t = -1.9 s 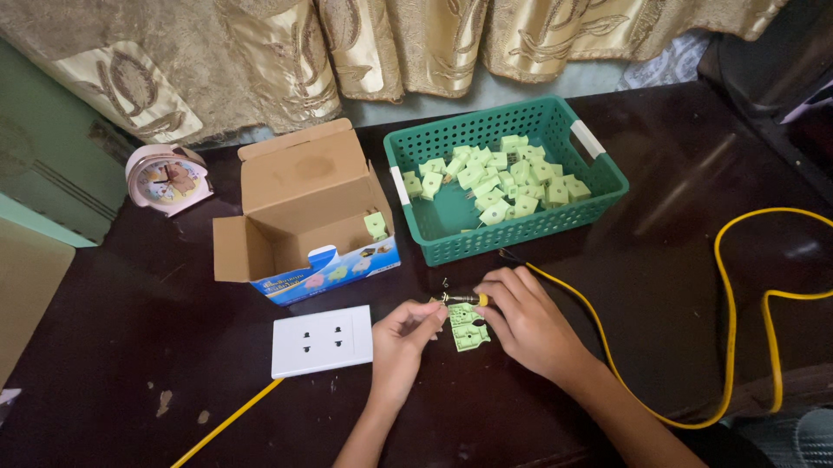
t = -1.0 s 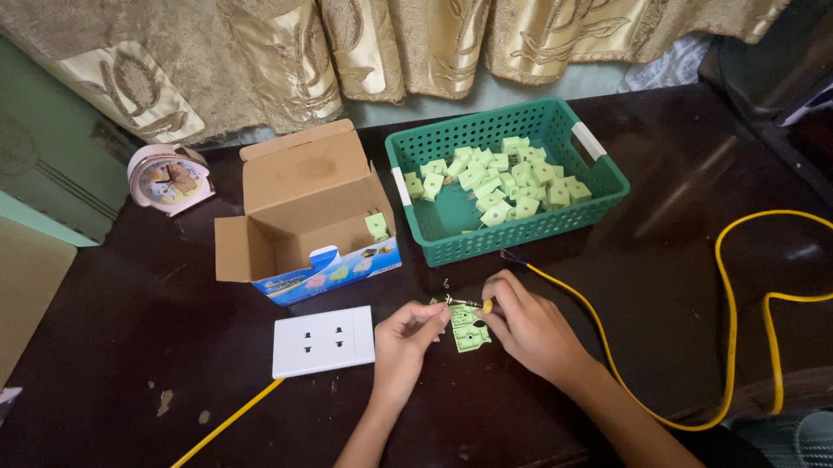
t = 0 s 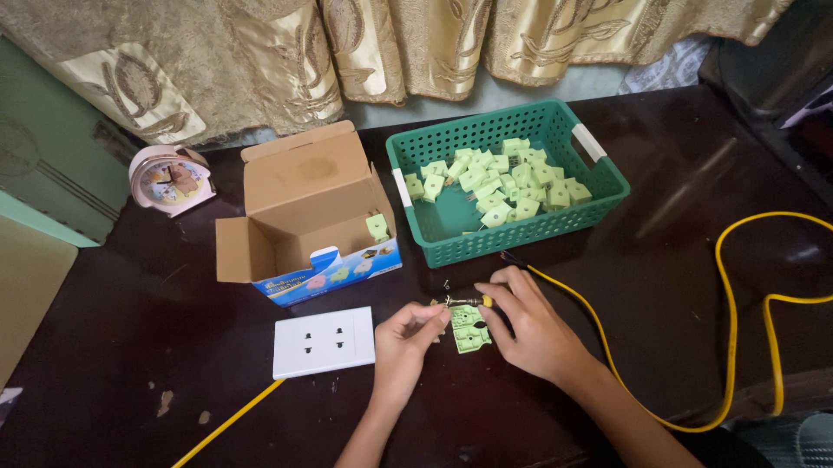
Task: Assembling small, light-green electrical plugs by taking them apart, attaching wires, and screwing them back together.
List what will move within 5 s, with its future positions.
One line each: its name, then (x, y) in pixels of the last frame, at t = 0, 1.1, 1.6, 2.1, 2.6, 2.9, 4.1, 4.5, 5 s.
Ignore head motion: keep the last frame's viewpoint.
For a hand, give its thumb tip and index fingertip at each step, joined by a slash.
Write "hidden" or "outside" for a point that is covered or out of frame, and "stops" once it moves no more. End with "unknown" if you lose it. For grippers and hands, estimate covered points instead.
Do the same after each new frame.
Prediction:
red and yellow screwdriver: (488, 300) (486, 305) (488, 306) (488, 302) (486, 302) (486, 303) (567, 253) (561, 254) (560, 260)
left hand: (446, 314)/(447, 315) (445, 314)/(447, 314) (446, 315)/(447, 314) (446, 314)/(447, 315) (445, 314)/(445, 313) (445, 314)/(445, 314) (436, 309)/(437, 306) (434, 308)/(436, 308) (430, 306)/(431, 307)
right hand: (482, 310)/(476, 287) (477, 314)/(485, 306) (479, 316)/(483, 297) (482, 313)/(476, 289) (479, 310)/(477, 296) (478, 311)/(480, 299) (558, 263)/(564, 253) (554, 266)/(557, 243) (554, 270)/(556, 239)

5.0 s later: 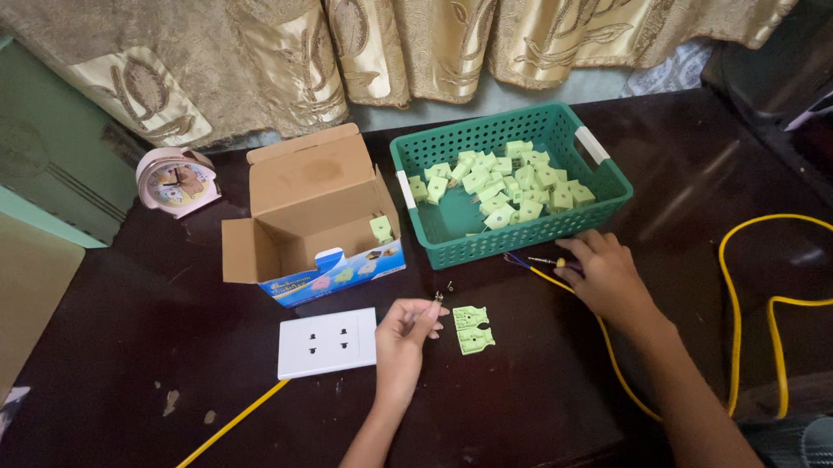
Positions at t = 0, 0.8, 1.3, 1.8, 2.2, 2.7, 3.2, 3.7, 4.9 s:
brass plug pin: (439, 298) (448, 302) (450, 302) (449, 303) (458, 309) (459, 310) (455, 313) (455, 317) (455, 329)
brass plug pin: hidden hidden hidden hidden hidden hidden (438, 305) (446, 306) (457, 318)
left hand: (434, 308)/(436, 309) (441, 312)/(439, 314) (443, 313)/(441, 310) (442, 311)/(436, 298) (450, 317)/(445, 301) (448, 316)/(447, 304) (435, 315)/(434, 304) (436, 315)/(433, 319) (449, 318)/(442, 310)
right hand: (558, 273)/(560, 242) (547, 277)/(554, 269) (541, 281)/(546, 279) (507, 293)/(507, 300) (482, 310)/(490, 321) (489, 306)/(502, 317) (490, 309)/(502, 317) (488, 311)/(503, 321) (485, 323)/(498, 331)

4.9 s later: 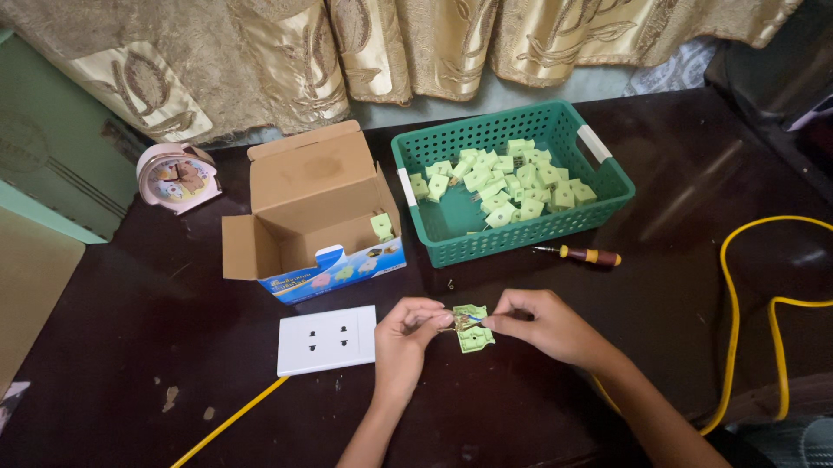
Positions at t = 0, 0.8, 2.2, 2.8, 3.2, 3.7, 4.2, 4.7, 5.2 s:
left hand: (449, 317)/(442, 309) (441, 320)/(452, 314) (465, 328)/(468, 305) (458, 322)/(460, 303) (442, 317)/(447, 312) (433, 322)/(450, 312) (427, 329)/(449, 315) (428, 332)/(451, 315) (447, 321)/(454, 318)
right hand: (485, 322)/(497, 330) (487, 315)/(497, 325) (489, 314)/(500, 322) (490, 314)/(489, 318) (487, 314)/(478, 309) stops

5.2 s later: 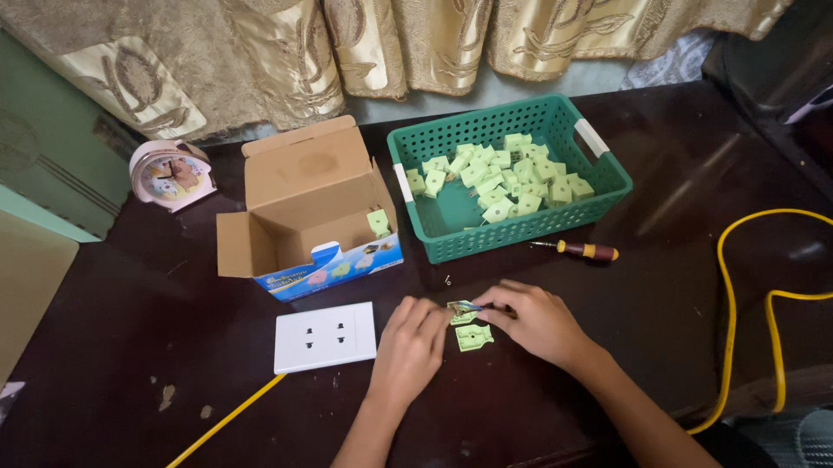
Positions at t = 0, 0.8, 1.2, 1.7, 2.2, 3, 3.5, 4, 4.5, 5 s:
light-green plug shell half: (474, 337) (474, 337) (474, 337) (482, 335) (477, 346) (478, 346) (460, 310) stops
left hand: (445, 317)/(452, 314) (422, 334)/(448, 322) (450, 330)/(456, 327) (476, 340)/(476, 331) (487, 358)/(480, 335) (484, 356)/(480, 335) (463, 324)/(458, 300) (468, 330)/(463, 309) (462, 323)/(458, 317) (457, 324)/(455, 307)
right hand: (481, 313)/(476, 309) (485, 311)/(475, 306) (488, 310)/(475, 309) (488, 310)/(478, 310) (489, 310)/(477, 310) (490, 311)/(476, 311) (486, 313)/(482, 316) (487, 316)/(479, 302) (483, 327)/(469, 316) (466, 322)/(464, 312)

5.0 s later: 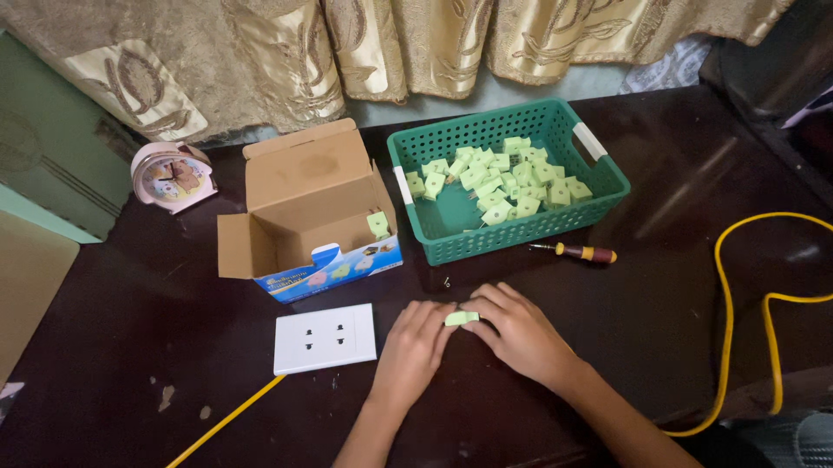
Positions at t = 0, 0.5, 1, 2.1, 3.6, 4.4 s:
yellow cable: (726, 361) (725, 362) (725, 362) (728, 362) (720, 364) (706, 361)
light-green plug shell half: (461, 320) (459, 312) (471, 298) (478, 288) (451, 305) (460, 284)
light-green plug shell half: (461, 316) (459, 308) (471, 294) (478, 284) (451, 302) (460, 282)
brass plug pin: hidden hidden (446, 294) (456, 280) (437, 290) (447, 266)
brass plug pin: hidden hidden (449, 289) (459, 275) hidden (454, 262)
left hand: (455, 325)/(454, 308) (449, 317)/(450, 301) (459, 321)/(444, 281) (457, 320)/(450, 315) (451, 309)/(435, 308) (466, 319)/(461, 284)
right hand: (464, 323)/(462, 313) (464, 321)/(461, 310) (477, 307)/(477, 296) (483, 298)/(486, 290) (461, 316)/(454, 323) (472, 296)/(457, 281)

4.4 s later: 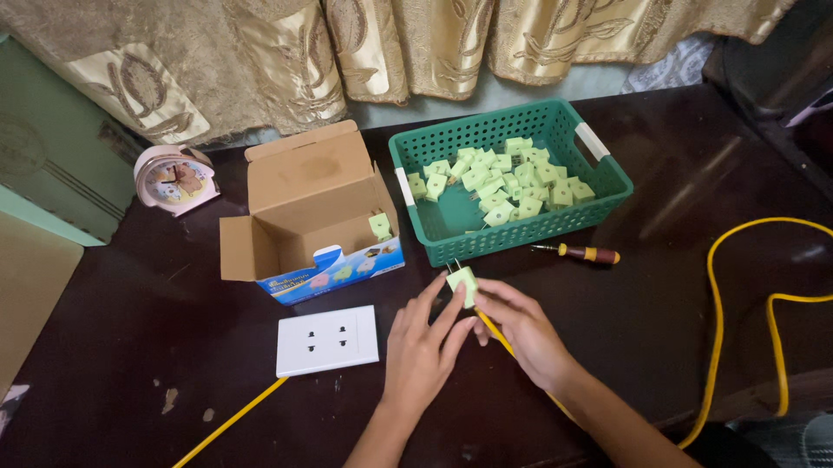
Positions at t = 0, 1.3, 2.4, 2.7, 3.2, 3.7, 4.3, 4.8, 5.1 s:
red and yellow screwdriver: (579, 252) (579, 252) (579, 252) (579, 252) (578, 253) (512, 295) (487, 309) stops
yellow cable: (713, 364) (690, 360) (703, 365) stops
light-green plug shell half: (463, 286) (422, 293) (448, 299) (444, 296) (440, 296) stops
light-green plug shell half: (463, 285) (422, 290) (448, 296) (444, 293) (440, 295) (431, 291) (432, 293) stops
brass plug pin: (450, 268) (410, 277) (436, 280) (431, 277) (423, 278) (415, 275) (423, 277) (435, 277) (437, 278)
brass plug pin: (457, 264) (415, 272) (445, 276) (440, 273) (430, 273) (423, 269) (429, 272) (437, 273) (440, 274)
small screw: hidden (447, 281) (447, 304) (443, 301) (441, 296) (433, 293) (437, 297) hidden hidden
left hand: (469, 322)/(464, 286) (428, 305)/(424, 298) (446, 312)/(450, 306) (441, 308)/(447, 305) (435, 306)/(441, 303) (429, 301)/(433, 299) (435, 305)/(434, 299) stops
right hand: (475, 298)/(460, 284) (453, 287)/(452, 275) (460, 316)/(454, 308) (462, 317)/(448, 305) (578, 269)/(589, 245) (498, 305)/(499, 294) (469, 318)/(479, 309) (464, 319)/(468, 305) (466, 326)/(483, 312)

